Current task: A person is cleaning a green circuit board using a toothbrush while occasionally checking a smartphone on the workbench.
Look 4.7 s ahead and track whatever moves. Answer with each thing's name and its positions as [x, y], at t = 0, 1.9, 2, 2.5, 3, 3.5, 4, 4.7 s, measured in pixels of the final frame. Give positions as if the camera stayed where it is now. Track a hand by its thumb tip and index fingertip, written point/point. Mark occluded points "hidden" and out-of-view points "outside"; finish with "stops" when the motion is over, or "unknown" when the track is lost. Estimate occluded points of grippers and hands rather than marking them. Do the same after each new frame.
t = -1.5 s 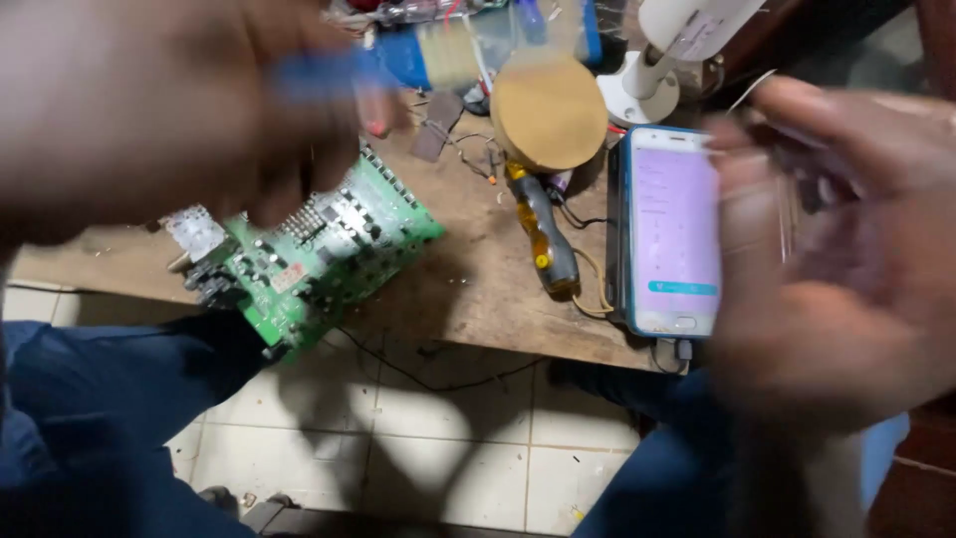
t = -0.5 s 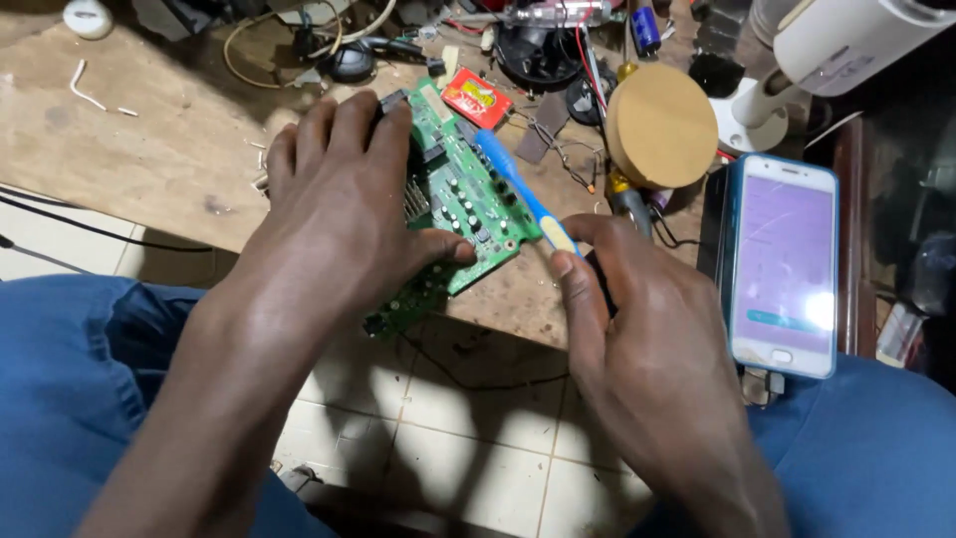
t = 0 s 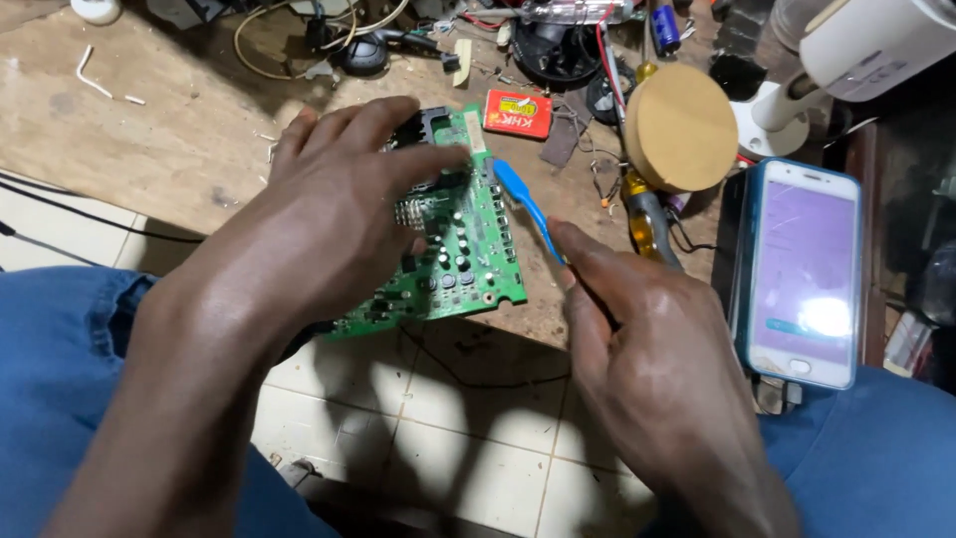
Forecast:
blue toothbrush: [550, 242] outside outside outside outside outside outside hidden
left hand: [409, 233]/[463, 151] [339, 236]/[485, 155] [337, 244]/[483, 159] [539, 255]/[541, 234] [540, 328]/[574, 316] [546, 333]/[569, 327] stops
right hand: [576, 289]/[553, 222] [879, 260]/[876, 276] [865, 296]/[905, 290] outside/[843, 245] [919, 219]/[832, 222] outside/[838, 258] [949, 217]/[827, 272] [951, 226]/[823, 251]

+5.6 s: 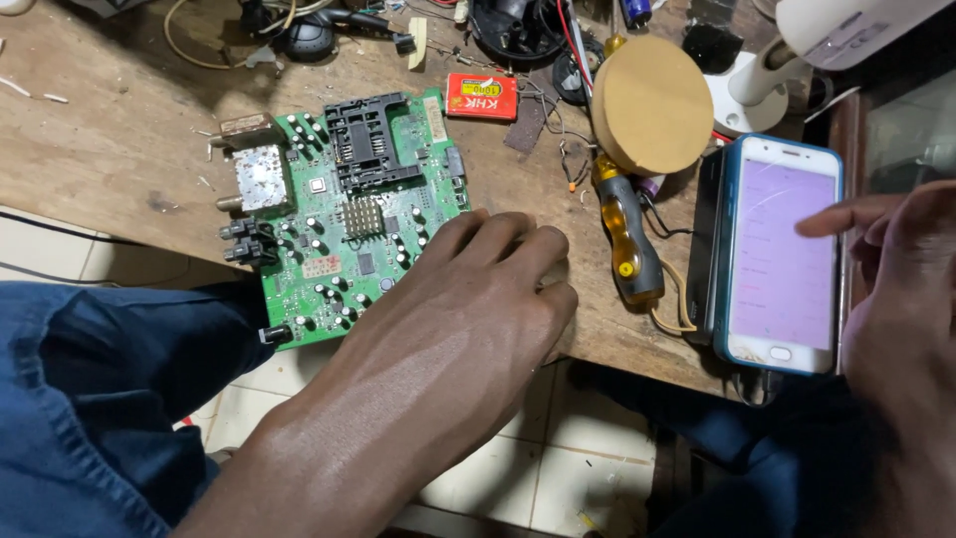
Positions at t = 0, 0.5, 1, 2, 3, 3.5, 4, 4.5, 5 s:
blue toothbrush: hidden hidden hidden hidden hidden [439, 266] [412, 240] [401, 227] [367, 246]
left hand: [535, 330]/[543, 327] [543, 334]/[544, 329] [545, 338]/[547, 335] [521, 335]/[545, 333] [389, 267]/[375, 185] [340, 256]/[258, 172] [407, 216]/[311, 106] [423, 217]/[320, 105] [412, 218]/[310, 96]
right hand: [943, 192]/[819, 237] [945, 198]/[867, 242] [935, 204]/[826, 230] outside/[871, 223] [898, 251]/[905, 254] [500, 320]/[491, 260] [497, 311]/[482, 245] [494, 313]/[443, 235] [484, 315]/[431, 247]

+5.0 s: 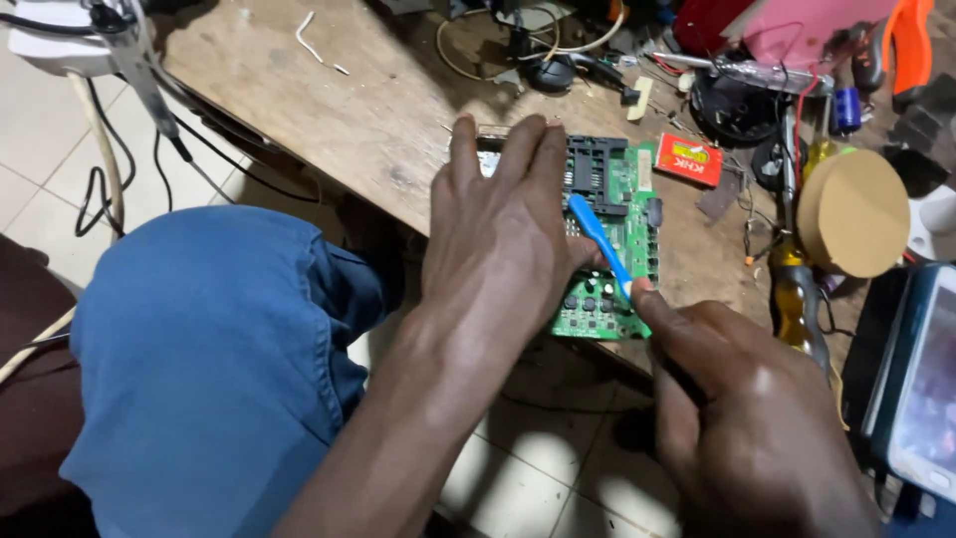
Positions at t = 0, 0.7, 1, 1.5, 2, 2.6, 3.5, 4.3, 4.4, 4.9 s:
green circuit board: [568, 232] [572, 235] [570, 233] [610, 227] [610, 227] [610, 227] [599, 240] [597, 242] [604, 245] [698, 226]
blue toothbrush: [615, 266] [635, 229] [725, 252] [726, 260] [758, 312] [758, 312] [776, 304] [855, 252] [839, 249] outside
left hand: [600, 246]/[555, 123] [616, 256]/[523, 85] [613, 255]/[536, 102] [717, 175]/[634, 231] [794, 242]/[699, 325] [689, 289]/[669, 279] [613, 354]/[634, 218] [580, 357]/[625, 252] [584, 361]/[635, 255] [609, 136]/[538, 76]
right hand: [664, 351]/[627, 277] [672, 322]/[643, 234] [733, 333]/[721, 258] [720, 310]/[724, 264] [946, 326]/[938, 312] [810, 327]/[819, 317] [741, 345]/[755, 299] [715, 291]/[707, 325] [677, 295]/[706, 324] [739, 327]/[816, 349]

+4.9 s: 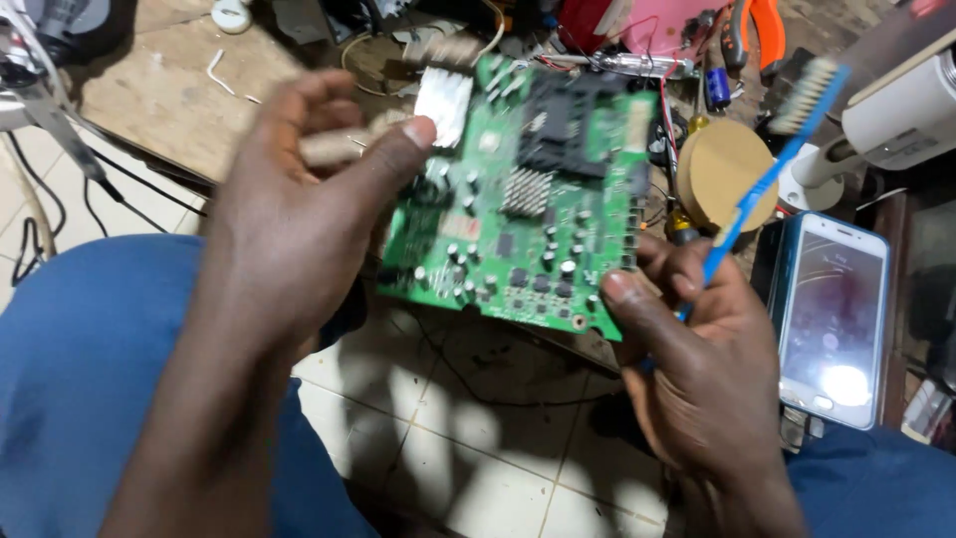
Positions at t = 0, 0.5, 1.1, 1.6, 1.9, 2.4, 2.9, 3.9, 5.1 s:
green circuit board: [515, 194] [486, 152] [432, 114] [439, 100] [466, 123] [474, 146] [490, 156] [466, 145] [403, 107]
blue toothbrush: [751, 202] [698, 193] [529, 258] [531, 261] [539, 268] [547, 274] [546, 277] [555, 303] [643, 277]
left hand: [430, 127]/[386, 84] [441, 137]/[387, 143] [433, 123]/[362, 76] [412, 107]/[339, 60] [437, 123]/[353, 78] [447, 136]/[374, 92] [451, 136]/[373, 92] [411, 104]/[384, 88] [354, 87]/[339, 70]
right hand: [612, 287]/[675, 296] [675, 258]/[651, 316] [574, 324]/[558, 299] [586, 319]/[576, 302] [595, 313]/[579, 294] [606, 324]/[600, 324] [610, 330]/[609, 344] [631, 342]/[617, 350] [701, 314]/[678, 332]

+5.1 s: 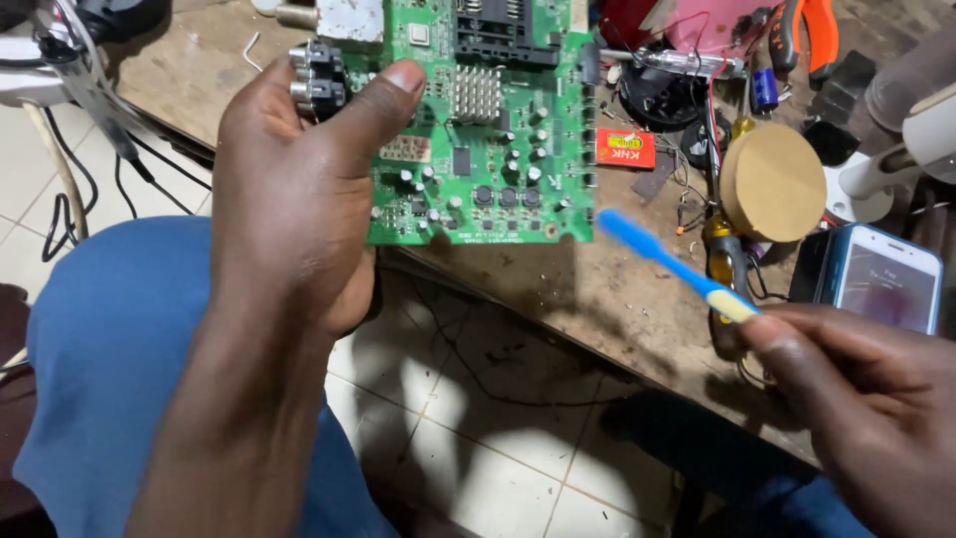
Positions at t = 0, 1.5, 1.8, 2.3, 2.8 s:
green circuit board: [471, 97] [576, 162] [562, 174] [592, 252] [663, 183]
blue toothbrush: [702, 284] [720, 218] [721, 222] [899, 209] [925, 252]
left hand: [417, 74]/[403, 56] [521, 124]/[428, 55] [499, 133]/[391, 49] [533, 188]/[522, 119] [484, 82]/[512, 67]
right hand: [750, 324]/[722, 341] [712, 281]/[684, 340] [714, 287]/[691, 349] [770, 263]/[759, 303] [817, 275]/[827, 217]

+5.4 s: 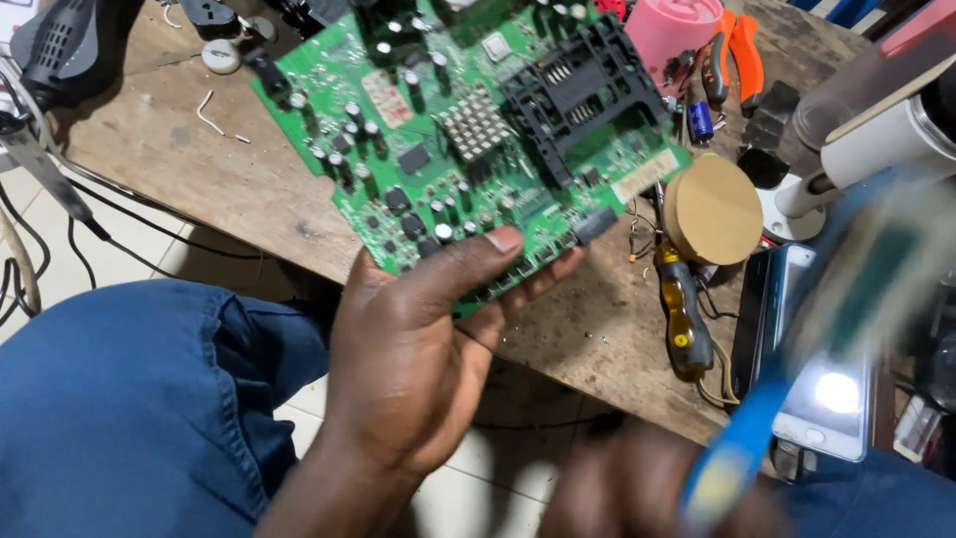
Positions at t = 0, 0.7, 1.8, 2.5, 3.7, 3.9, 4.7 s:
green circuit board: [471, 127] [608, 208] [598, 208] [443, 133] [428, 143] [489, 169] [486, 160]
blue toothbrush: [747, 433] [914, 312] [900, 325] [643, 269] [592, 288] [646, 256] [653, 247]
left hand: [513, 236]/[457, 253] [630, 319]/[615, 259] [621, 309]/[604, 249] [491, 227]/[422, 239] [499, 234]/[457, 206] [523, 252]/[495, 227] [513, 241]/[477, 231]
right hand: [681, 471]/[726, 478] [732, 306]/[806, 356] [715, 301]/[760, 334] [659, 315]/[672, 395] [616, 322]/[626, 384] [642, 305]/[642, 371] [647, 303]/[636, 361]

